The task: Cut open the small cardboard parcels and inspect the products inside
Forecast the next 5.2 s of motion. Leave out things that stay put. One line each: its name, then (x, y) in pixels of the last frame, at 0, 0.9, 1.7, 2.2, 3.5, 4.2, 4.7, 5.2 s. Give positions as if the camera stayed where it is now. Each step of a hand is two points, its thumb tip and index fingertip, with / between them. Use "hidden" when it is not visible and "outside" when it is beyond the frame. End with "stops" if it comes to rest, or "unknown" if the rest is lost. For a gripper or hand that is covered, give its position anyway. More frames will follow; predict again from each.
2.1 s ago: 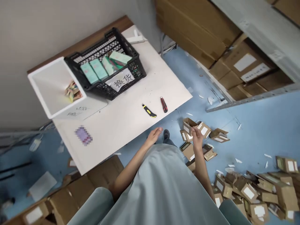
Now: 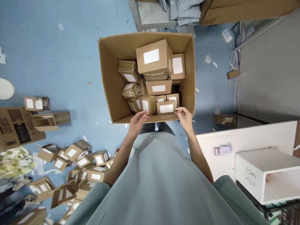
slim parcel with yellow tape: (166, 108) (165, 107) (183, 117) (207, 165) (211, 176) stops
left hand: (148, 113)/(148, 112) (159, 102)/(159, 105) (167, 118)/(165, 121) (194, 159)/(188, 160) (130, 123)/(133, 121) (138, 106)/(139, 103) (139, 102)/(139, 100) unknown

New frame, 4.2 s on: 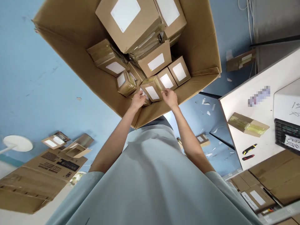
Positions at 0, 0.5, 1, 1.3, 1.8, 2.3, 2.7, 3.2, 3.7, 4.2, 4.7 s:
small labelled parcel with yellow tape: (153, 89) (151, 88) (150, 87) (175, 89) (233, 119) (247, 109) stops
larger labelled parcel with clear tape: (129, 19) (129, 19) (129, 19) (129, 19) (129, 19) (129, 19) (129, 19) (129, 19) (129, 19) (127, 8) (126, 28)
left hand: (146, 95)/(145, 92) (143, 90)/(141, 87) unknown
right hand: (161, 91)/(161, 90) (153, 82)/(156, 84) (157, 85)/(160, 83) (172, 111)/(184, 97) (231, 128)/(238, 121) (233, 121)/(236, 115) (202, 112)/(203, 106) (166, 89)/(168, 83) (164, 69)/(165, 67) (145, 20)/(152, 13) (138, 36)/(150, 9)

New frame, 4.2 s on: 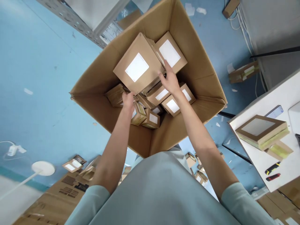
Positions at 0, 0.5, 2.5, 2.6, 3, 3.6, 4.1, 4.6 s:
larger labelled parcel with clear tape: (140, 65) (142, 91) (299, 157) (283, 150) (272, 149) outside outside outside
right hand: (155, 73)/(160, 62) (155, 106)/(162, 82) outside outside/(299, 158) unknown

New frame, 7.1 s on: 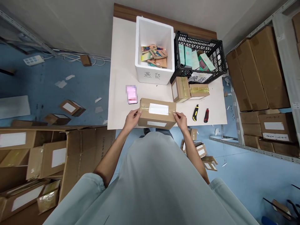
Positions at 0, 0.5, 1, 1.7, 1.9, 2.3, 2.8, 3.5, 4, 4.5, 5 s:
larger labelled parcel with clear tape: (157, 113) (158, 114) (158, 115) (160, 114) (165, 113) (170, 112) (160, 114) (147, 112) (159, 113) (160, 113) (162, 114)
left hand: (141, 111)/(141, 109) (139, 117)/(140, 115) (145, 125)/(144, 122) (150, 119)/(148, 117) (157, 123)/(155, 117) (168, 126)/(170, 120) (148, 118)/(145, 120) (130, 120)/(127, 119) (146, 118)/(144, 121) (145, 112)/(142, 110) (159, 103)/(153, 95)
right hand: (175, 113)/(173, 113) (177, 116)/(174, 115) (171, 125)/(171, 122) (175, 116)/(173, 116) (181, 116)/(180, 116) (186, 115)/(185, 117) (174, 115)/(176, 116) (149, 127)/(153, 115) (172, 122)/(172, 117) (179, 112)/(178, 110) (185, 106)/(184, 101)

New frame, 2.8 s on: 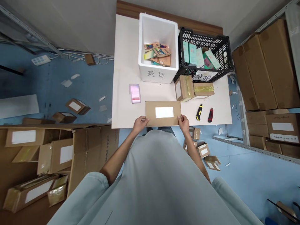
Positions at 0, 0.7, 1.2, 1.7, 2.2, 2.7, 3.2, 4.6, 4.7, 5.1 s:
slim parcel with yellow tape: (204, 90) (204, 90) (204, 90) (204, 90) (204, 90) (198, 88) (198, 90) (201, 90) stops
larger labelled parcel with clear tape: (163, 113) (150, 112) (163, 112) (163, 113) (166, 113) (162, 113) (162, 113) (166, 113) stops
yellow and black utility knife: (199, 112) (199, 112) (199, 112) (199, 112) (199, 112) (199, 112) (199, 112) (199, 114) (194, 113) (162, 115)
left hand: (152, 118)/(148, 120) (134, 119)/(130, 119) (150, 118)/(147, 120) (148, 112)/(146, 110) (163, 102)/(157, 94) (189, 96)/(179, 87) (189, 98)/(177, 86) (153, 115)/(148, 107) (153, 115)/(151, 109) (152, 116)/(153, 111)
right hand: (178, 115)/(179, 116) (152, 127)/(157, 114) (175, 122)/(176, 117) (183, 111)/(181, 110) (189, 106)/(188, 100) (197, 97)/(197, 84) (193, 92)/(198, 87) (200, 113)/(198, 112) (193, 111)/(192, 108) (162, 118)/(160, 114)

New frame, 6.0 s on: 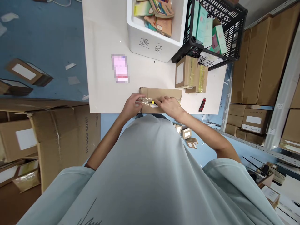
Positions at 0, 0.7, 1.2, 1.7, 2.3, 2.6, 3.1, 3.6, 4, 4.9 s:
larger labelled parcel with clear tape: (160, 100) (159, 99) (160, 99) (160, 98) (159, 99) (158, 99) (158, 98) (174, 96) (172, 90) (169, 90)
yellow and black utility knife: (156, 103) (188, 102) (188, 104) (184, 104) (186, 110) (185, 111) (178, 107) (198, 108) (191, 106) (192, 98)
left hand: (143, 104)/(146, 97) (145, 100)/(143, 95) (174, 101)/(175, 92) (174, 99)/(177, 90) (175, 99)/(178, 91) (176, 100)/(178, 91) (173, 99)/(175, 85) (167, 98)/(162, 77) (169, 88)/(164, 69) (181, 93)/(180, 77)
right hand: (162, 104)/(156, 102) (194, 104)/(187, 102) (188, 106)/(184, 102) (183, 107)/(181, 100) (187, 115)/(182, 107) (184, 112)/(183, 109) (178, 101)/(176, 104) (198, 103)/(193, 104) (191, 103)/(187, 102) (190, 100)/(185, 94)

